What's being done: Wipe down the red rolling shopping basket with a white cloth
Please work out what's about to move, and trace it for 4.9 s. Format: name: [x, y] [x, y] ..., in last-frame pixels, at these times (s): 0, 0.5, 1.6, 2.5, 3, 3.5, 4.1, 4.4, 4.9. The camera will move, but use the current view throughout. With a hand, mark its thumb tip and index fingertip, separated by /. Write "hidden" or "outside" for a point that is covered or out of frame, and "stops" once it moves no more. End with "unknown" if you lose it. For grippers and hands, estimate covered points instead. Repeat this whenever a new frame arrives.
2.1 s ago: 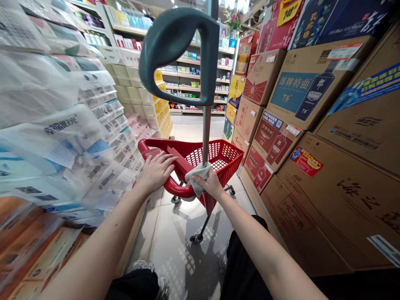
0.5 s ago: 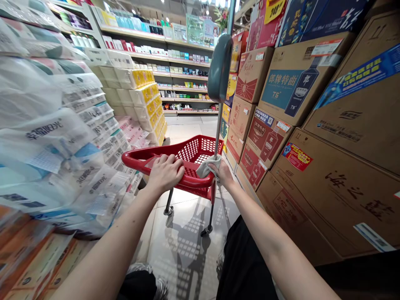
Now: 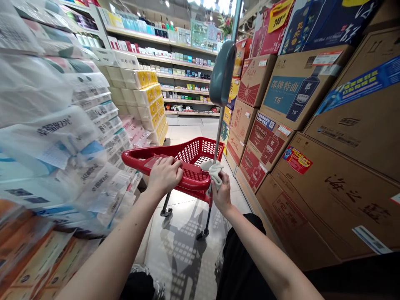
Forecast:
white cloth: [214, 172] [213, 171] [211, 176] [208, 175] [214, 184] [225, 168] [220, 178] [212, 171] [210, 176]
left hand: [180, 168]/[181, 167] [183, 168]/[184, 167] [188, 167]/[187, 167] [193, 166]/[191, 165] [190, 162]/[191, 163] [183, 161]/[180, 164] [181, 162]/[179, 167] [182, 163]/[179, 168] [185, 163]/[182, 167]
right hand: [213, 182]/[212, 172] [207, 181]/[204, 178] [205, 187]/[203, 182] [201, 173]/[206, 174] [206, 168]/[213, 179] [207, 168]/[211, 170] [205, 162]/[209, 169] [208, 173]/[213, 163] [202, 155]/[206, 164]

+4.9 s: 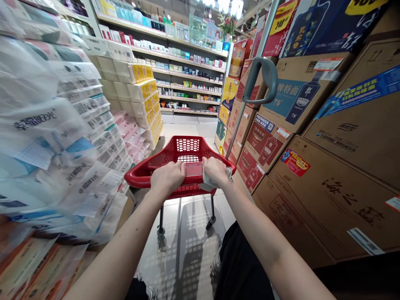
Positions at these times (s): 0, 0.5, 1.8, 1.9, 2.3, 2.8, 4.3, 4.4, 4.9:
white cloth: [211, 178] [206, 168] [203, 174] [199, 174] [201, 170] [211, 166] [214, 167] [214, 167] [219, 173]
left hand: [186, 165]/[182, 169] [189, 165]/[185, 167] [178, 167]/[172, 178] [177, 166]/[172, 177] [175, 164]/[169, 167] [180, 167]/[175, 161] [178, 164]/[171, 164] [179, 164]/[172, 165] [184, 164]/[176, 165]
right hand: [204, 157]/[206, 166] [199, 162]/[197, 166] [193, 160]/[196, 167] [189, 161]/[192, 168] [186, 170]/[187, 163] [218, 167]/[216, 159] [189, 161]/[193, 166] [188, 162]/[192, 166] [212, 158]/[214, 162]

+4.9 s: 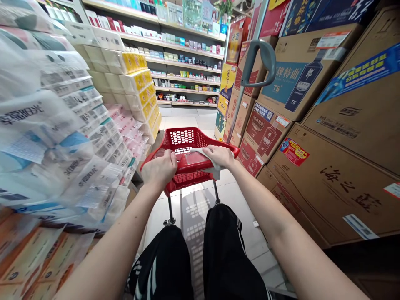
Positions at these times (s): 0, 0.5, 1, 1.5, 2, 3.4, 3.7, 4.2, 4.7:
white cloth: [212, 163] [212, 158] [210, 145] [208, 145] [207, 149] [219, 153] [220, 157] [208, 158] [213, 154]
left hand: [175, 154]/[168, 157] [178, 154]/[171, 157] [184, 154]/[177, 157] [186, 159]/[185, 157] [179, 158]/[171, 170] [196, 164]/[190, 173] [188, 163]/[190, 171] [184, 161]/[184, 150] [191, 162]/[189, 149]
right hand: [205, 148]/[207, 153] [208, 142]/[208, 148] [214, 143]/[212, 145] [216, 146]/[211, 143] [204, 153]/[200, 149] [197, 156]/[198, 161] [197, 159]/[199, 165] [194, 172]/[191, 165] [198, 161]/[202, 166]

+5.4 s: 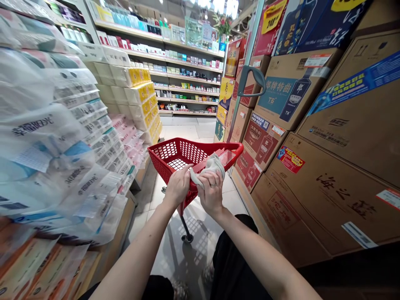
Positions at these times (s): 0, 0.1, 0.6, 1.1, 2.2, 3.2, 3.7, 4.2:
red rolling shopping basket: [186, 163] [186, 163] [184, 167] [184, 169] [186, 171] [181, 175] [183, 174] [183, 172]
white cloth: [209, 168] [210, 167] [217, 162] [219, 162] [214, 160] [215, 166] stops
left hand: [189, 172]/[193, 165] [189, 172]/[193, 165] [202, 176]/[205, 178] [203, 178]/[200, 186] [193, 182]/[196, 178] [198, 183]/[200, 180] stops
right hand: [200, 184]/[197, 178] [199, 185]/[197, 180] [226, 166]/[219, 161] [222, 169]/[215, 165] [213, 151]/[214, 156] [213, 162]/[214, 159] [218, 161]/[216, 160] [220, 164]/[216, 159]

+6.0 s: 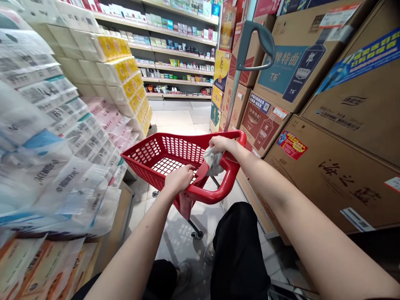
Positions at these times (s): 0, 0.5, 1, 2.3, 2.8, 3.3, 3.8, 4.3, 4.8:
white cloth: [212, 158] [220, 150] [213, 166] [211, 172] [211, 170] [210, 169] [208, 172] [205, 173] [212, 158]
left hand: [191, 170]/[195, 170] [198, 169]/[201, 167] [195, 167]/[198, 166] [191, 165]/[192, 162] [192, 164]/[193, 161] [191, 164]/[193, 161] [190, 165]/[194, 163] stops
right hand: [214, 155]/[213, 150] [217, 145]/[218, 143] [214, 154]/[210, 153] [204, 159]/[203, 159] [210, 156]/[207, 153] [211, 155]/[208, 154] [207, 161]/[205, 157] [205, 166]/[201, 164] [216, 146]/[213, 144]

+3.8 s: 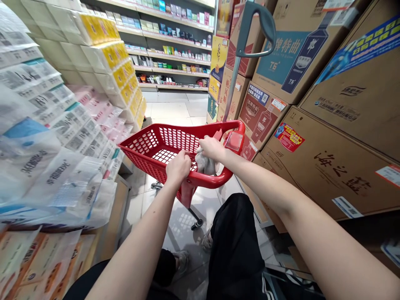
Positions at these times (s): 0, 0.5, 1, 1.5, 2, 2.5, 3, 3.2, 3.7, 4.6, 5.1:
red rolling shopping basket: [177, 153] [177, 153] [176, 153] [175, 154] [175, 154] [171, 156] [168, 159] [169, 159] [167, 160] [163, 164] [157, 164]
white cloth: [205, 163] [202, 163] [209, 148] [209, 169] [190, 168] [206, 158] [210, 157] [212, 155] [219, 151] [222, 146] [215, 145]
left hand: [187, 155]/[190, 154] [183, 157]/[187, 154] [183, 157]/[187, 154] [181, 157]/[186, 154] [179, 157]/[185, 155] [194, 157]/[194, 164] [190, 163]/[189, 168] [196, 165]/[194, 168] [186, 167]/[184, 168] [190, 169]/[188, 170] [186, 169]/[183, 171]
right hand: [204, 151]/[202, 148] [202, 157]/[198, 154] [213, 136]/[210, 134] [209, 164]/[214, 171] [192, 167]/[198, 167] [205, 154]/[211, 156] [211, 161]/[215, 155] [210, 161]/[213, 154] [220, 155]/[221, 149] [220, 154]/[217, 149] [218, 156]/[213, 152]

